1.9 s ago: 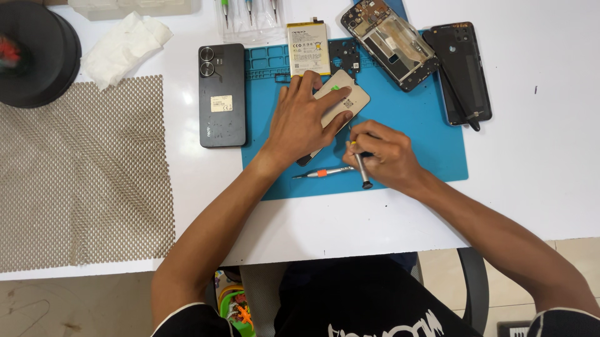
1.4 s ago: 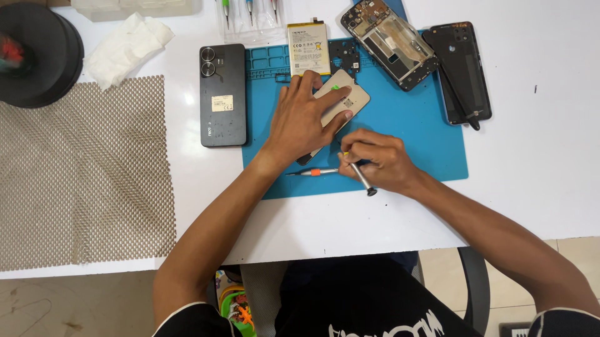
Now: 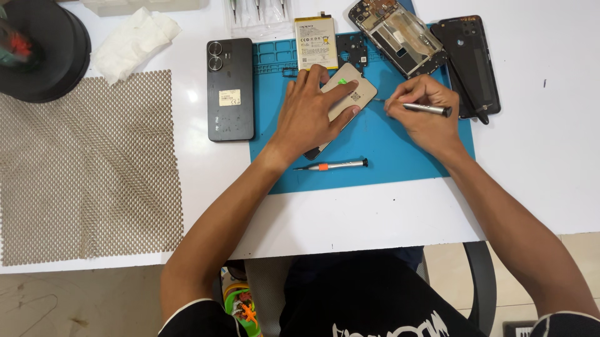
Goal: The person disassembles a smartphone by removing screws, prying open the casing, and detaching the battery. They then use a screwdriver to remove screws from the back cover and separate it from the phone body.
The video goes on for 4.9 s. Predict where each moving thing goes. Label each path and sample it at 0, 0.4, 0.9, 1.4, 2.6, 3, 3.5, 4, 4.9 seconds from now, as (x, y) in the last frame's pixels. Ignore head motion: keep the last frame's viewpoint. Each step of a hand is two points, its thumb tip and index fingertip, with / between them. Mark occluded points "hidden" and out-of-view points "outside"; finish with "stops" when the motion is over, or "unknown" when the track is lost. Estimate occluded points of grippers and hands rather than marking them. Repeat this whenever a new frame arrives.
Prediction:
silver phone display panel: (341, 107) (341, 109) (341, 108) (329, 88) (327, 93) (324, 94) (330, 94) (325, 94) (326, 91)
silver screwdriver with yellow band: (415, 107) (383, 145) (406, 121) (402, 126) (390, 120) (385, 137) (397, 113) (386, 147) (388, 149)
left hand: (357, 111)/(353, 86) (357, 113)/(353, 87) (357, 112)/(353, 86) (341, 73)/(320, 62) (340, 80)/(319, 59) (338, 78)/(316, 59) (343, 84)/(321, 62) (338, 79)/(317, 61) (340, 76)/(319, 58)
right hand: (388, 103)/(402, 105) (362, 144)/(375, 142) (383, 111)/(399, 115) (381, 119)/(395, 119) (377, 117)/(388, 119) (370, 137)/(382, 138) (380, 114)/(391, 114) (368, 149)/(378, 148) (369, 158)/(381, 153)

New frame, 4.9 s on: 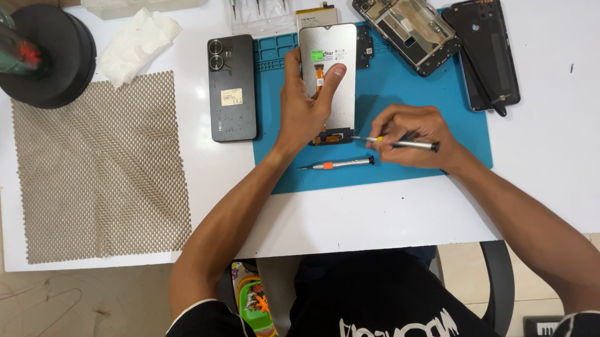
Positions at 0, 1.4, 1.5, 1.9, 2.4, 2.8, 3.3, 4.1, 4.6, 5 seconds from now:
silver phone display panel: (328, 85) (334, 90) (334, 90) (335, 90) (335, 92) (340, 95) stops
silver screwdriver with yellow band: (396, 142) (411, 89) (410, 93) (407, 101) (410, 91) (422, 82) (413, 99) (416, 104) (408, 108) (416, 99)
left hand: (341, 69)/(320, 51) (347, 79)/(326, 52) (347, 79)/(325, 53) (349, 80)/(327, 51) (348, 83)/(330, 54) (352, 85)/(336, 56) (353, 87)/(338, 59) (352, 82)/(337, 57) stops
right hand: (376, 152)/(388, 147) (397, 92)/(406, 83) (396, 97)/(405, 87) (391, 109)/(399, 100) (397, 99)/(403, 89) (405, 87)/(415, 77) (395, 97)/(405, 97) (404, 100)/(413, 91) (396, 106)/(402, 96) (406, 93)/(412, 83)

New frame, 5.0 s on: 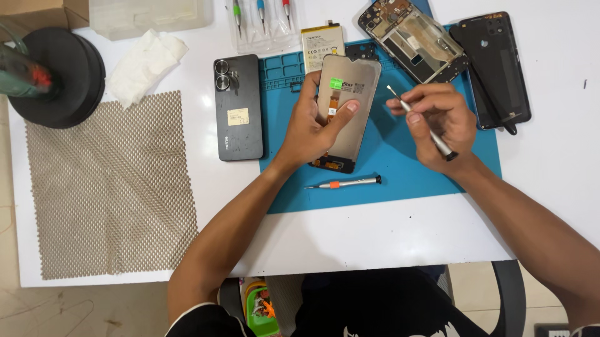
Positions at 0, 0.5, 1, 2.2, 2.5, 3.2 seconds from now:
silver phone display panel: (345, 114) (345, 116) (346, 118) (352, 97) (353, 99) (379, 113)
silver screwdriver with yellow band: (420, 122) (407, 131) (411, 133) (422, 130) (458, 108) (465, 109)
left hand: (354, 106)/(340, 77) (355, 111)/(340, 76) (356, 111)/(342, 78) (356, 102)/(340, 50) (354, 115)/(347, 76) (341, 127)/(357, 70)
right hand: (410, 116)/(416, 106) (392, 126)/(400, 122) (393, 127)/(398, 120) (404, 127)/(416, 121) (443, 110)/(448, 100) (435, 104)/(450, 104)

